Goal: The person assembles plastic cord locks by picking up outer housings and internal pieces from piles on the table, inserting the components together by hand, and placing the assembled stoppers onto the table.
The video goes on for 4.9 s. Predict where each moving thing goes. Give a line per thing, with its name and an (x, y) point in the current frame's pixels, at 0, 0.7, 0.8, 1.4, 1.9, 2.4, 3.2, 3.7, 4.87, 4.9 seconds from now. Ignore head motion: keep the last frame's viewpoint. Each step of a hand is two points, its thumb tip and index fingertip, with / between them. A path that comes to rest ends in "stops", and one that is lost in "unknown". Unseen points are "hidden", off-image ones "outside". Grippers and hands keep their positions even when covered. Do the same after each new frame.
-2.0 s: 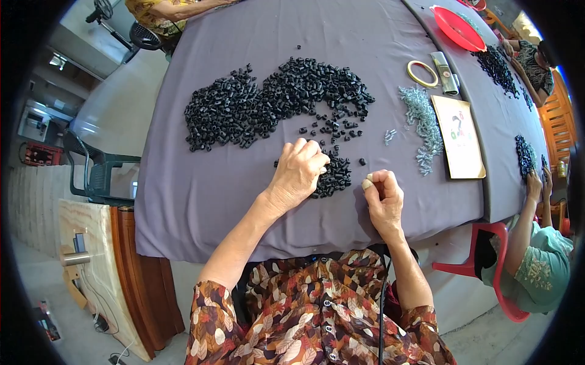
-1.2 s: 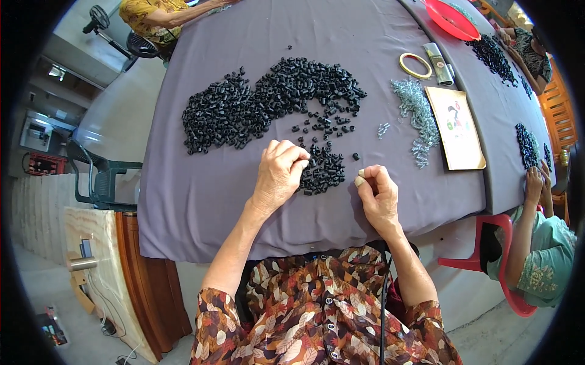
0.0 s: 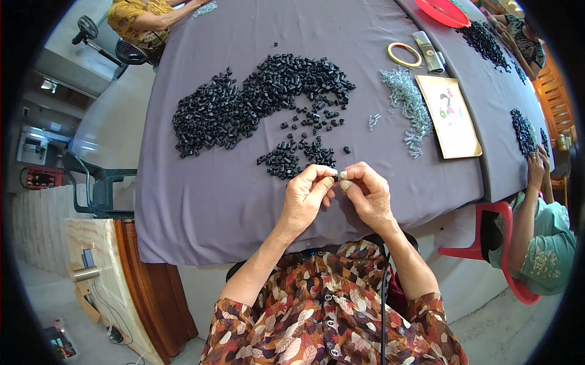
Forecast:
black cord lock housing: (335, 177) (346, 180) (348, 179) (348, 177) (349, 178) stops
black cord lock plunger: hidden hidden hidden hidden hidden hidden hidden (342, 121) (352, 184) (353, 184)
left hand: (332, 178)/(335, 176) (342, 176)/(349, 179) (344, 175)/(350, 177) (343, 175)/(350, 175) (344, 176)/(351, 174) (343, 176)/(349, 174) (345, 181)/(350, 177) (346, 179)/(350, 175) (342, 180)/(345, 178) (343, 180)/(345, 178)
right hand: (346, 182)/(346, 178) (348, 181)/(355, 175) (350, 179)/(356, 173) (376, 130)/(378, 125) (381, 154)/(378, 144) (363, 177)/(362, 170) (383, 141)/(384, 134) (349, 123)/(346, 117) (356, 184)/(357, 180) (355, 183)/(357, 180)

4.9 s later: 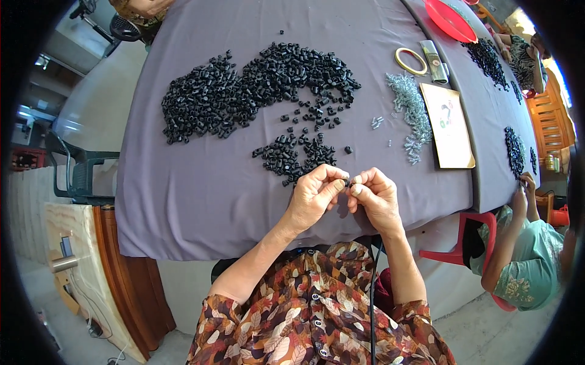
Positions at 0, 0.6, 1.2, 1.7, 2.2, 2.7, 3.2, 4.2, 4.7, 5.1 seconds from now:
black cord lock housing: (346, 182) (348, 185) (348, 193) (348, 196) (349, 188) (352, 188) hidden hidden (227, 182) (227, 182)
left hand: (342, 180)/(344, 179) (343, 183)/(345, 182) (345, 191)/(346, 192) (345, 193)/(346, 195) (345, 186)/(341, 174) (340, 177)/(344, 175) (344, 187)/(340, 175) (227, 177)/(225, 174) (281, 179)/(280, 175) (311, 171)/(311, 166)
right hand: (354, 185)/(356, 182) (352, 185)/(356, 185) (352, 190)/(355, 192) (348, 194)/(358, 196) (347, 196)/(345, 182) (347, 194)/(347, 182) (341, 202)/(341, 183) (394, 144)/(395, 143) (382, 156)/(383, 153) (378, 159)/(379, 155)

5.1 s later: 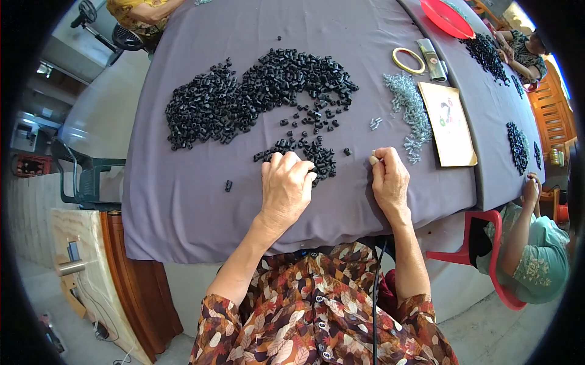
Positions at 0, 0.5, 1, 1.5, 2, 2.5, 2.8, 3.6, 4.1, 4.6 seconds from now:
left hand: (311, 174)/(310, 169) (313, 169)/(311, 166) (320, 174)/(319, 170) (331, 180)/(334, 171) (327, 174)/(328, 170) (327, 173)/(326, 174) (328, 174)/(327, 174) (328, 174)/(329, 172) (332, 176)/(335, 176) (336, 178)/(337, 178)
right hand: (377, 159)/(379, 156) (376, 161)/(376, 157) (360, 170)/(361, 166) (346, 180)/(346, 175) (344, 184)/(347, 178) (343, 184)/(346, 178) (342, 185)/(346, 179) (344, 184)/(348, 177) (344, 185)/(349, 174) (345, 185)/(353, 177)

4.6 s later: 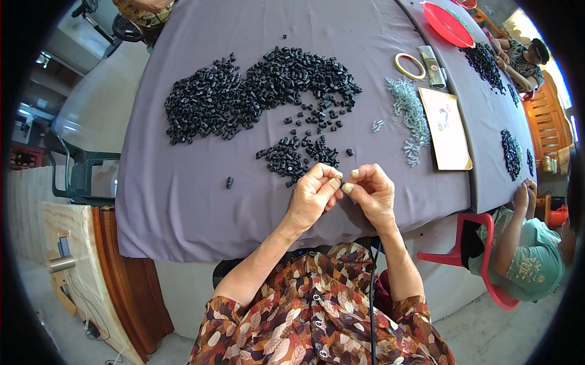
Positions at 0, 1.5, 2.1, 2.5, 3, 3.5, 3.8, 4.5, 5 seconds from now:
black cord lock plunger: hidden hidden hidden hidden hidden hidden hidden (355, 172) (345, 187)
right hand: (346, 185)/(354, 177) (523, 311)/(445, 360) outside outside (394, 251)/(390, 260) (335, 128)/(336, 123) (335, 126)/(341, 124) (359, 169)/(350, 163) (349, 185)/(346, 179)

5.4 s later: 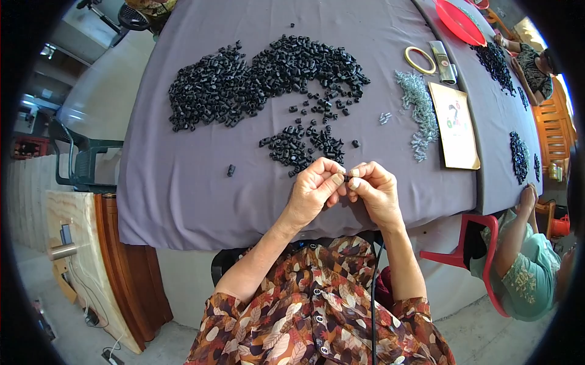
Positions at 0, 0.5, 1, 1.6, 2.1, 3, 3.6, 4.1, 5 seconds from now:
black cord lock housing: (346, 179) (346, 180) (347, 179) (347, 184) (347, 181) (334, 191) hidden hidden (235, 174)
left hand: (340, 173)/(340, 175) (342, 175)/(343, 176) (342, 175)/(343, 175) (344, 180)/(346, 180) (343, 178)/(339, 169) (329, 181)/(327, 177) (243, 174)/(238, 172) (238, 166)/(234, 167) (361, 163)/(367, 157)
right hand: (351, 179)/(352, 175) (351, 182)/(353, 178) (351, 183)/(354, 179) (348, 188)/(355, 186) (347, 188)/(349, 176) (339, 201)/(335, 178) (388, 132)/(387, 127) (386, 134)/(387, 131) (367, 163)/(369, 165)

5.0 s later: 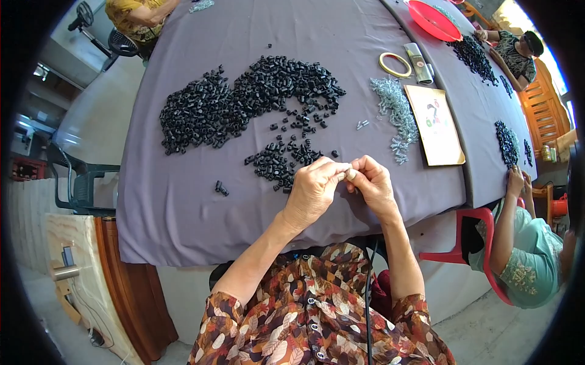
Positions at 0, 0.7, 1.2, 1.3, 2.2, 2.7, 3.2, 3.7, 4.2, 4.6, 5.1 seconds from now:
black cord lock housing: hidden hidden hidden hidden hidden (337, 166) (324, 202) (279, 192) (282, 194) (286, 195) (292, 195)
black cord lock plunger: hidden hidden hidden hidden hidden hidden hidden hidden hidden (326, 156) (341, 162)
small metal spring: hidden (368, 147) hidden hidden hidden (341, 170) hidden hidden hidden hidden hidden
left hand: (341, 172)/(346, 165) (341, 166)/(337, 174) (335, 160)/(334, 161) (335, 158)/(336, 150) (337, 151)/(342, 146) (334, 163)/(335, 163) (318, 197)/(320, 196) (271, 190)/(276, 184) (274, 192)/(277, 189) (277, 193)/(282, 187) (284, 191)/(289, 186)
right hand: (348, 171)/(350, 172) (369, 159)/(373, 153) (349, 169)/(348, 167) (355, 164)/(355, 162) (353, 167)/(354, 166) (348, 176)/(351, 173) (326, 205)/(334, 200) (334, 164)/(328, 159) (333, 157)/(327, 156) (336, 158)/(338, 156) (347, 162)/(348, 161)

